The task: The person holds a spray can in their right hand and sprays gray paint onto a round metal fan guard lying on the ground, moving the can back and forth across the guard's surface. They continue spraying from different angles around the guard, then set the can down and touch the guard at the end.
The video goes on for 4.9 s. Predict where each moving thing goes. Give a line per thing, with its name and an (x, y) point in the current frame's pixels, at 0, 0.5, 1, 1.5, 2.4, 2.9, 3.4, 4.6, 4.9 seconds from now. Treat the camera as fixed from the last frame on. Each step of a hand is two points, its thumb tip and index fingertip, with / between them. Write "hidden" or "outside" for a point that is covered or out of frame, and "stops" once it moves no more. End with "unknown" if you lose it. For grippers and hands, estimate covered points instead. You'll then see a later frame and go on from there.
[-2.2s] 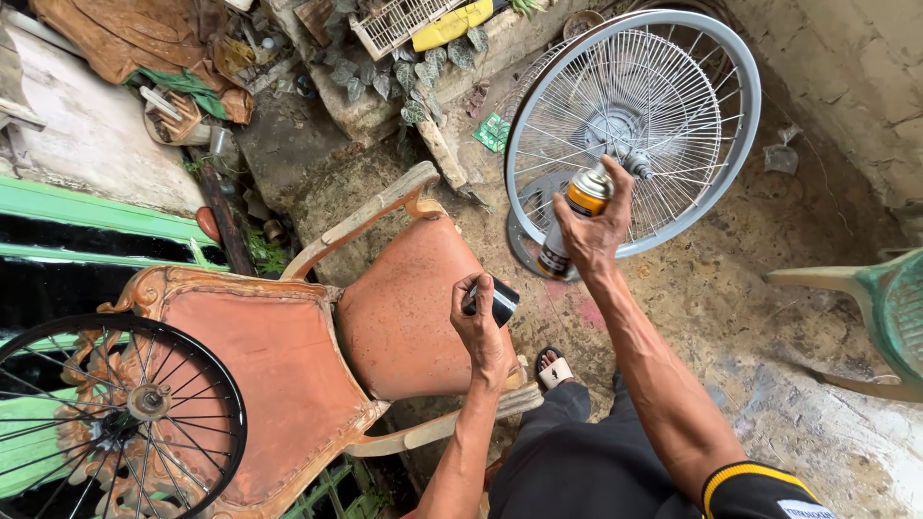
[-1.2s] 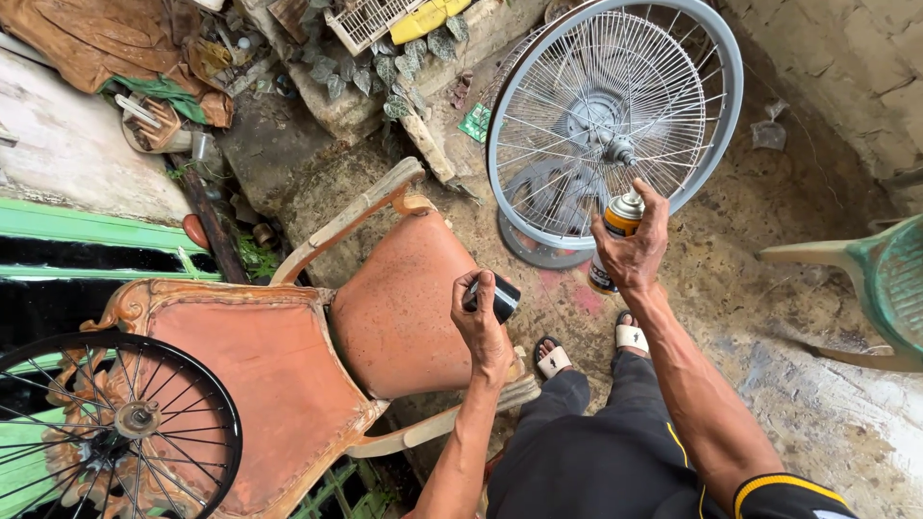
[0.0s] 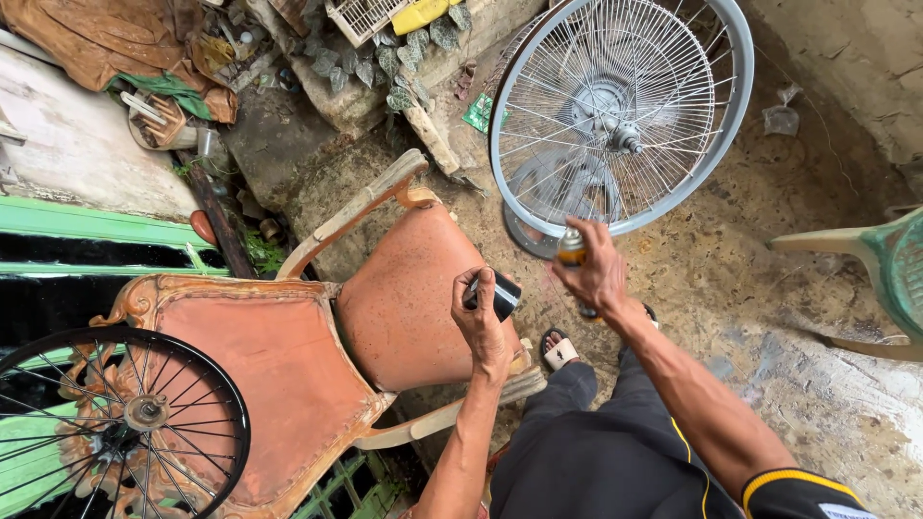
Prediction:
orange and black spray can: (575, 261) (618, 226) (579, 223) (618, 227) (654, 213) (644, 254) (666, 237) (633, 227) (609, 250)
black spray can cap: (495, 294) (497, 295) (496, 295) (500, 296) (519, 291) (528, 291) (533, 291) (543, 294) (539, 296)
left hand: (485, 272)/(488, 275) (487, 275)/(491, 278) (487, 275)/(490, 278) (492, 274)/(494, 277) (513, 269)/(511, 272) (522, 272)/(521, 275) (527, 271)/(525, 272) (538, 273)/(535, 276) (533, 276)/(531, 279)
right hand: (557, 255)/(570, 215) (595, 201)/(630, 164) (566, 204)/(583, 172) (599, 212)/(629, 180) (632, 204)/(662, 166) (626, 256)/(641, 218) (652, 246)/(657, 203) (612, 230)/(631, 190) (599, 253)/(601, 216)

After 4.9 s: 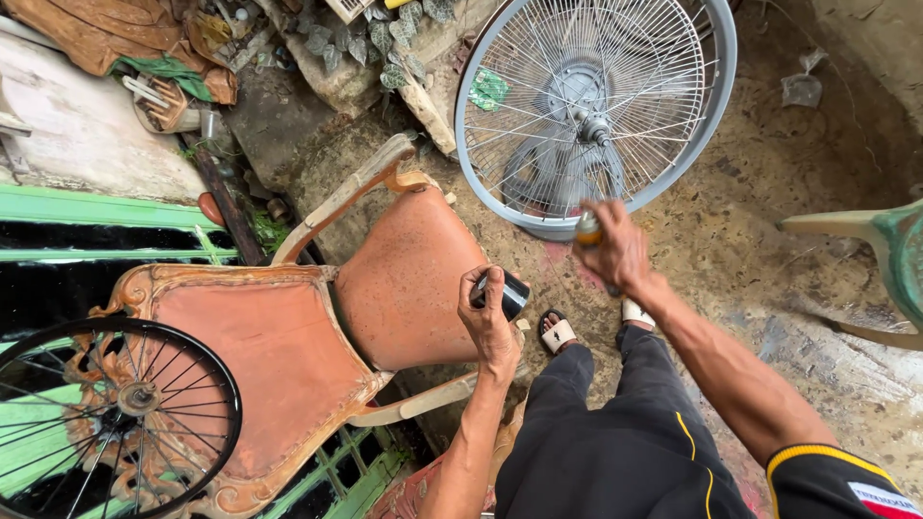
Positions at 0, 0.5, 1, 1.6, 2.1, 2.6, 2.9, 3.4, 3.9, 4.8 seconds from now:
orange and black spray can: (590, 238) (612, 205) (655, 242) (627, 187) (713, 178) (605, 206) (621, 192) (708, 186) (664, 190) (613, 193)
black spray can cap: (502, 291) (502, 290) (510, 285) (525, 277) (538, 276) (543, 276) (545, 276) (542, 276) (532, 279) (545, 275)
left hand: (494, 272)/(496, 273) (495, 269)/(496, 270) (505, 265)/(505, 267) (520, 256)/(518, 257) (535, 253)/(532, 253) (538, 257)/(535, 256) (540, 255)/(537, 255) (537, 254)/(533, 255) (528, 257)/(525, 258) (545, 253)/(539, 254)
right hand: (580, 240)/(581, 202) (599, 206)/(609, 169) (635, 244)/(649, 202) (609, 186)/(633, 143) (699, 162)/(739, 122) (582, 200)/(611, 156) (603, 183)/(630, 144) (693, 168)/(740, 130) (641, 178)/(679, 145) (593, 179)/(631, 140)

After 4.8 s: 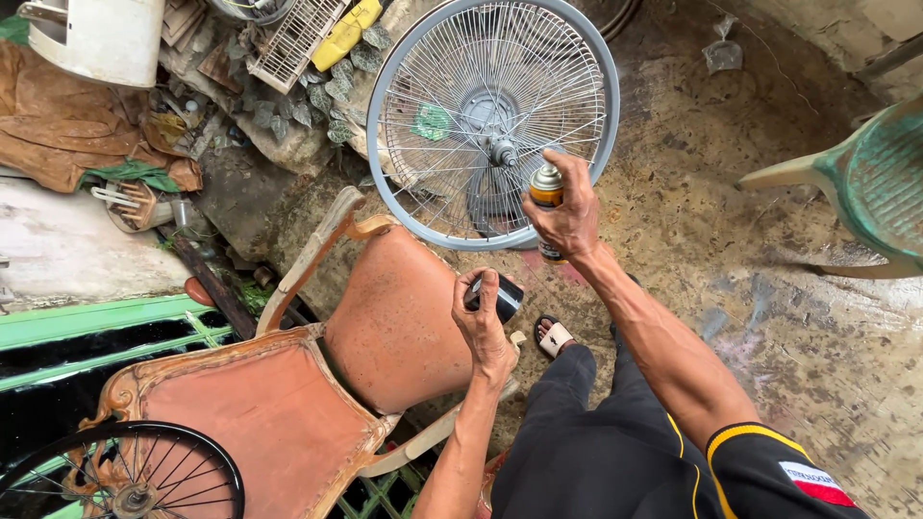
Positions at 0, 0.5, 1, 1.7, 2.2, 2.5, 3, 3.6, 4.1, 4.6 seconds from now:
orange and black spray can: (547, 202) (617, 218) (609, 225) (594, 204) (565, 183) (576, 153) (628, 144) (565, 142) (555, 112) (533, 42)
black spray can cap: (496, 294) (498, 293) (490, 295) (497, 295) (504, 289) (511, 284) (515, 279) (512, 280) (511, 278) (501, 281)
left hand: (489, 275)/(488, 276) (491, 272)/(491, 274) (478, 272)/(480, 273) (487, 277)/(489, 278) (494, 270)/(494, 271) (503, 267)/(502, 267) (508, 259)/(506, 261) (502, 262)/(501, 264) (498, 260)/(500, 262) (487, 264)/(492, 264)
right hand: (527, 192)/(548, 150) (600, 206)/(627, 165) (595, 230)/(606, 188) (575, 210)/(584, 168) (547, 193)/(552, 147) (566, 158)/(563, 122) (607, 152)/(621, 103) (558, 144)/(550, 99) (544, 124)/(539, 69) (520, 52)/outside

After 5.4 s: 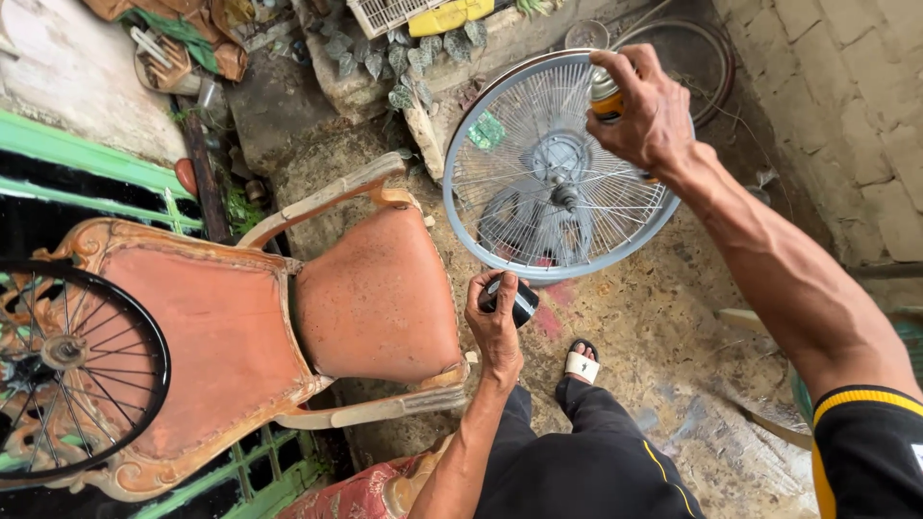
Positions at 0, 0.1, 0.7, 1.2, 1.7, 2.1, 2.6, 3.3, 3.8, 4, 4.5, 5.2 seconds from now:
orange and black spray can: (609, 104) (608, 106) (579, 140) (597, 218) (601, 275) (557, 245) (513, 287) (517, 306) (567, 276) (564, 274) (584, 268) (591, 269)
black spray can cap: (511, 298) (508, 298) (500, 293) (463, 254) (462, 276) (442, 284) (433, 287) (441, 292) (462, 289) (470, 288) (497, 284) (511, 284)
left hand: (509, 277)/(508, 278) (506, 280)/(505, 280) (496, 274)/(498, 273) (465, 234)/(465, 233) (462, 253)/(464, 258) (442, 264)/(442, 265) (431, 268)/(432, 269) (441, 273)/(442, 273) (466, 271)/(463, 270) (475, 268)/(473, 269) (504, 265)/(499, 264) (516, 263)/(507, 260)
right hand: (598, 114)/(600, 59) (601, 122)/(597, 69) (571, 149)/(564, 100) (592, 231)/(575, 185) (580, 262)/(606, 221) (540, 231)/(569, 199) (495, 278)/(520, 246) (501, 307)/(520, 275) (549, 267)/(581, 238) (543, 267)/(574, 237) (562, 267)/(592, 233) (568, 272)/(593, 234)

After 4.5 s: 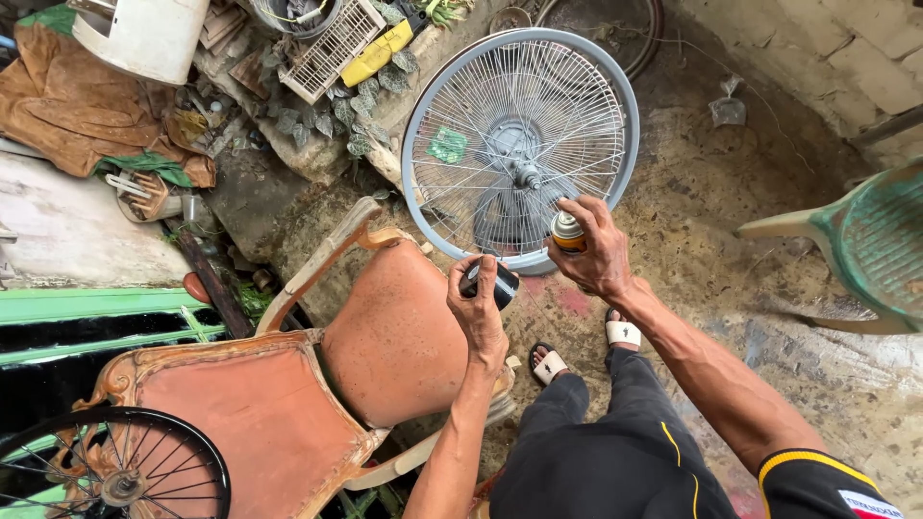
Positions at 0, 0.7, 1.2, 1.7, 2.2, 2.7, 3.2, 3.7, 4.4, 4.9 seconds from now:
orange and black spray can: (570, 236) (577, 235) (585, 278) (601, 275) (663, 220) (595, 236) (632, 267) (601, 283) (570, 300) (570, 298)
black spray can cap: (490, 283) (502, 277) (510, 275) (514, 282) (518, 288) (510, 296) (512, 296) (501, 311) (481, 331) (475, 329)
left hand: (489, 262)/(486, 263) (498, 255)/(492, 255) (503, 254)/(500, 255) (507, 262)/(504, 263) (510, 265)/(508, 270) (503, 275)/(500, 278) (504, 273)/(502, 278) (494, 289)/(490, 293) (473, 313)/(472, 316) (467, 311)/(467, 315)
right hand: (550, 243)/(564, 200) (558, 246)/(565, 201) (572, 294)/(566, 250) (581, 288)/(578, 243) (635, 208)/(660, 163) (561, 232)/(579, 185) (602, 270)/(615, 220) (580, 291)/(583, 248) (560, 310)/(552, 273) (549, 305)/(549, 262)

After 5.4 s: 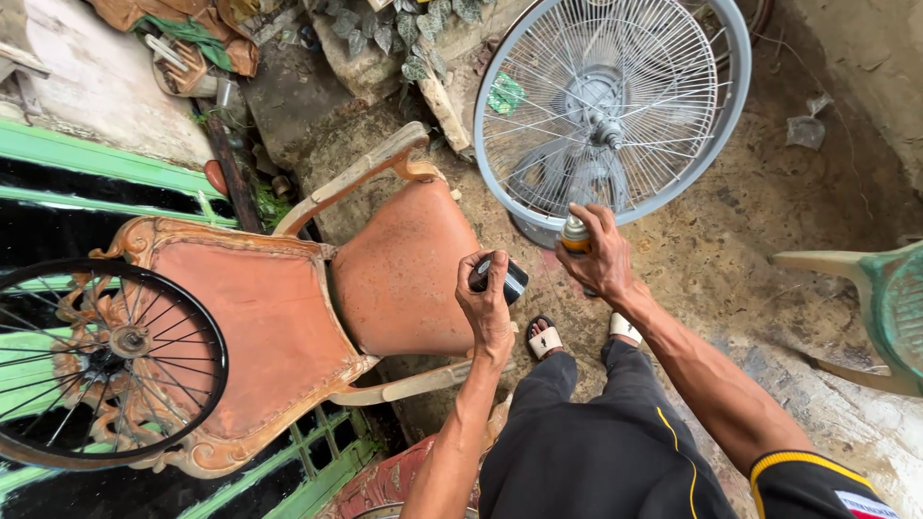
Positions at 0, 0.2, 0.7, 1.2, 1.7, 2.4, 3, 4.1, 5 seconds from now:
orange and black spray can: (577, 241) (561, 230) (568, 229) (548, 276) (527, 259) (577, 281) (638, 282) (727, 231) (744, 193)
black spray can cap: (499, 277) (488, 278) (486, 275) (478, 271) (470, 271) (544, 249) (619, 249) (696, 209) (715, 168)
left hand: (500, 256)/(496, 261) (488, 258)/(485, 265) (486, 254)/(484, 259) (478, 252)/(476, 257) (468, 250)/(468, 257) (558, 236)/(544, 231) (658, 247)/(623, 230) (742, 202)/(697, 195) (729, 173)/(689, 178)
right hand: (554, 240)/(570, 195) (539, 229)/(548, 186) (544, 216)/(564, 174) (527, 278)/(536, 236) (513, 271)/(515, 227) (561, 303)/(577, 235) (614, 303)/(643, 214) (717, 253)/(698, 178) (729, 219)/(720, 131)

